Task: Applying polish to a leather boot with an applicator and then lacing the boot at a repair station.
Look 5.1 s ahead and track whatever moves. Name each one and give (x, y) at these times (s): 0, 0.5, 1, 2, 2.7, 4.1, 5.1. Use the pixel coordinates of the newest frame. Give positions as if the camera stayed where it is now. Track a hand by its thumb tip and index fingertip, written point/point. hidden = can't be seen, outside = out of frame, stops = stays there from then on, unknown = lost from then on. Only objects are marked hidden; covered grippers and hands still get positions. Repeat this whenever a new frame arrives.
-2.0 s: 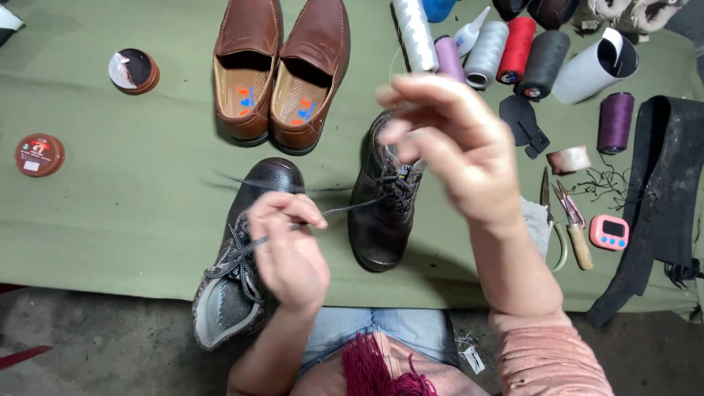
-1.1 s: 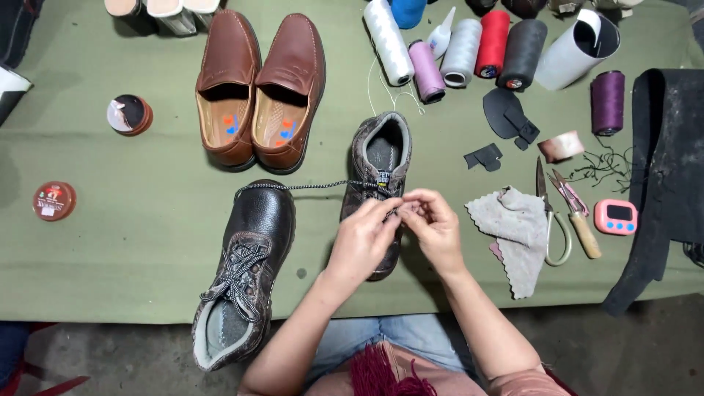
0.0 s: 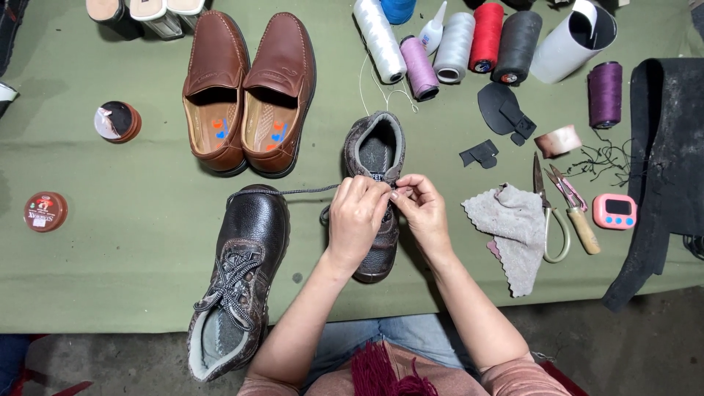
dark leather work boot: (374, 195) (374, 195) (374, 200) (374, 200) (369, 219) (393, 182) (395, 188)
black-and-white speckled shoelace: (384, 192) (384, 193) (377, 196) (388, 196) (353, 191) (427, 177) (406, 187)
left hand: (387, 190)/(387, 191) (390, 190)/(389, 191) (365, 199)/(355, 193) (365, 164)/(379, 152) (362, 121)/(399, 142) (432, 176)/(420, 171) (413, 156)/(424, 150)
right hand: (391, 194)/(399, 183) (393, 193)/(397, 183) (434, 180)/(431, 180) outside/(699, 32) (378, 195)/(372, 191) (482, 116)/(459, 136) (420, 142)/(401, 134)

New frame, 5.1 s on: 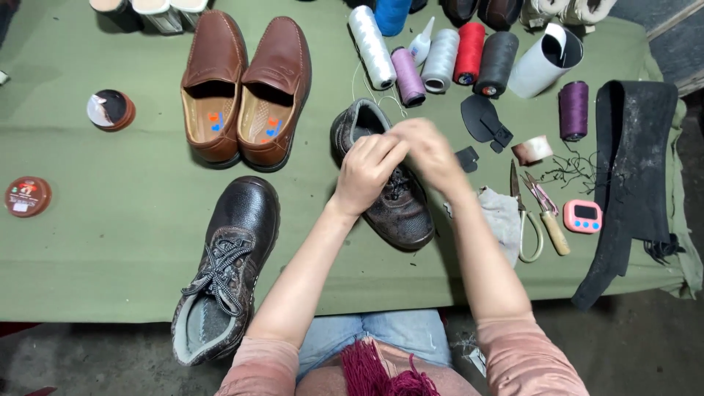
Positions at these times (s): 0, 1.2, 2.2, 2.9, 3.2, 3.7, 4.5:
dark leather work boot: (384, 178) (384, 177) (370, 188) stops
black-and-white speckled shoelace: (394, 176) (389, 179) (375, 188) (384, 182) (374, 172) (376, 174) (381, 185)
left hand: (401, 148)/(411, 144) (380, 210)/(361, 184) (346, 187)/(344, 201) (390, 187)/(401, 167) (383, 173)/(396, 169) (381, 172)/(381, 165) (381, 180)/(388, 170)
right hand: (407, 138)/(390, 131) (412, 165)/(402, 149) (409, 190)/(410, 197) (388, 188)/(390, 181) (378, 167)/(376, 153) (394, 176)/(392, 170) (388, 156)/(372, 155)

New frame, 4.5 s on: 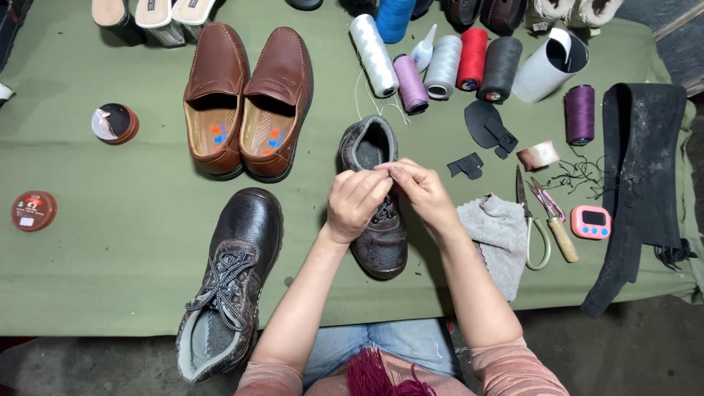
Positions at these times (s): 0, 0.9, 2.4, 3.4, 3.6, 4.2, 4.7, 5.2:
black-and-white speckled shoelace: (385, 198) (380, 190) (379, 177) stops
light grey cloth: (495, 236) (495, 236) (495, 236) (495, 236) (495, 236) (488, 227) (471, 222) (386, 102)
left hand: (385, 192)/(392, 181) (373, 196)/(370, 193) (364, 255)/(342, 227) (379, 205)/(344, 181) (365, 184)/(342, 149) (357, 213)/(346, 169) stops
right hand: (392, 167)/(376, 166) (396, 173)/(396, 172) (367, 153)/(351, 114) (414, 193)/(409, 181) (392, 226)/(400, 193) (494, 226)/(486, 220) (472, 215)/(473, 212) (392, 88)/(391, 89)

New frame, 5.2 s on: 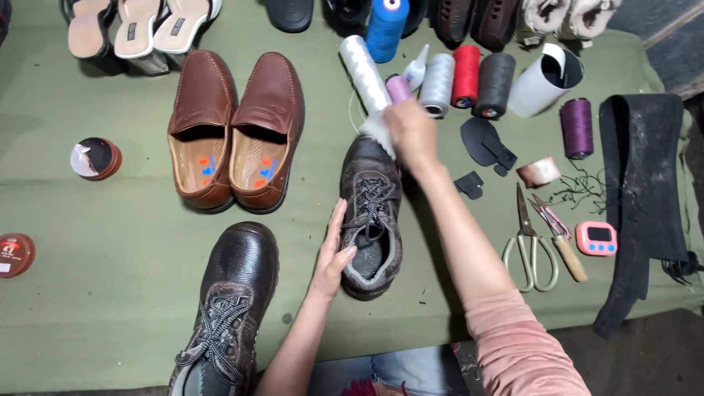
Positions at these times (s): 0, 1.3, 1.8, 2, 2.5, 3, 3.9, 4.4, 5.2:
dark leather work boot: (371, 216) (348, 211) (343, 207) (349, 209) (340, 207) (353, 210) (430, 228) (425, 229) (428, 222)
light grey cloth: (381, 130) (469, 222) (351, 240) (397, 250) (402, 248) (487, 251) (423, 169) (449, 173) (398, 290)
left hand: (355, 248)/(344, 201) (323, 242)/(322, 206) (304, 233)/(316, 214) (308, 232)/(321, 213) (309, 233)/(318, 212) (314, 231)/(314, 209) (441, 286)/(434, 251) (412, 288)/(388, 239) (418, 319)/(392, 248)
right hand: (385, 112)/(384, 113) (500, 208)/(499, 196) (365, 254)/(362, 236) (411, 253)/(410, 243) (414, 266)/(419, 251) (492, 256)/(487, 244) (435, 183)/(435, 173) (471, 188)/(466, 176) (421, 294)/(415, 288)

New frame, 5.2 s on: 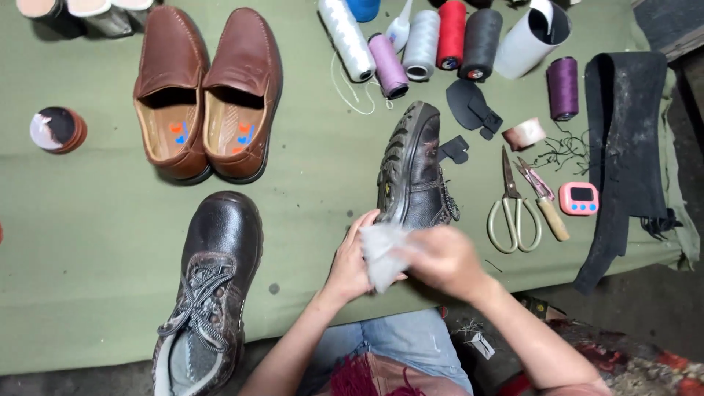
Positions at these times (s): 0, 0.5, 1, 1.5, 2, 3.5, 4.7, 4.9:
dark leather work boot: (414, 185) (369, 174) (379, 168) (348, 181) (368, 178) (326, 198) (368, 176) (369, 177)
light grey cloth: (384, 253) (433, 240) (421, 216) (455, 198) (457, 203) stops
left hand: (405, 282)/(377, 213) (357, 228)/(356, 201) (348, 221)/(344, 192) (308, 227)/(336, 210) (341, 232)/(357, 221) (296, 206)/(324, 196) (374, 226)/(387, 216) (389, 227)/(399, 221)
right hand: (408, 256)/(401, 250) (459, 252)/(459, 240) (443, 234)/(436, 222) (457, 210)/(475, 185) (392, 217)/(394, 183) (371, 234)/(371, 222) (398, 202)/(418, 164) (400, 193)/(415, 159)

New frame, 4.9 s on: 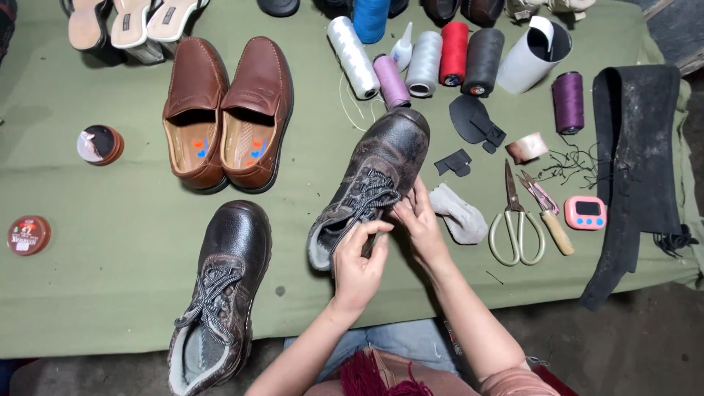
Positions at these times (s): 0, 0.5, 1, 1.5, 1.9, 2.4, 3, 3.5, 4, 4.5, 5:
dark leather work boot: (371, 187) (335, 178) (333, 185) (334, 183) (337, 182) (338, 182) (356, 199) stops
black-and-white speckled shoelace: (368, 198) (368, 198) (368, 198) (368, 198) (368, 198) (368, 198) (368, 198) (349, 190) (353, 180) stops
left hand: (383, 235)/(391, 229) (307, 196)/(303, 172) (256, 226)/(260, 198) (345, 265)/(302, 200) (370, 252)/(318, 202) (371, 253)/(318, 207) (357, 259)/(336, 218) (354, 217)/(347, 218) (303, 194)/(298, 195) (354, 181)/(350, 183) (342, 184)/(343, 181)
right hand: (397, 203)/(413, 170) (370, 213)/(377, 182) (370, 211)/(376, 181) (341, 208)/(347, 160) (344, 171)/(334, 161) (345, 196)/(332, 157) (379, 216)/(382, 200) (373, 181)/(365, 172) (374, 176)/(364, 166) (371, 182)/(365, 164) (376, 181)/(371, 162)

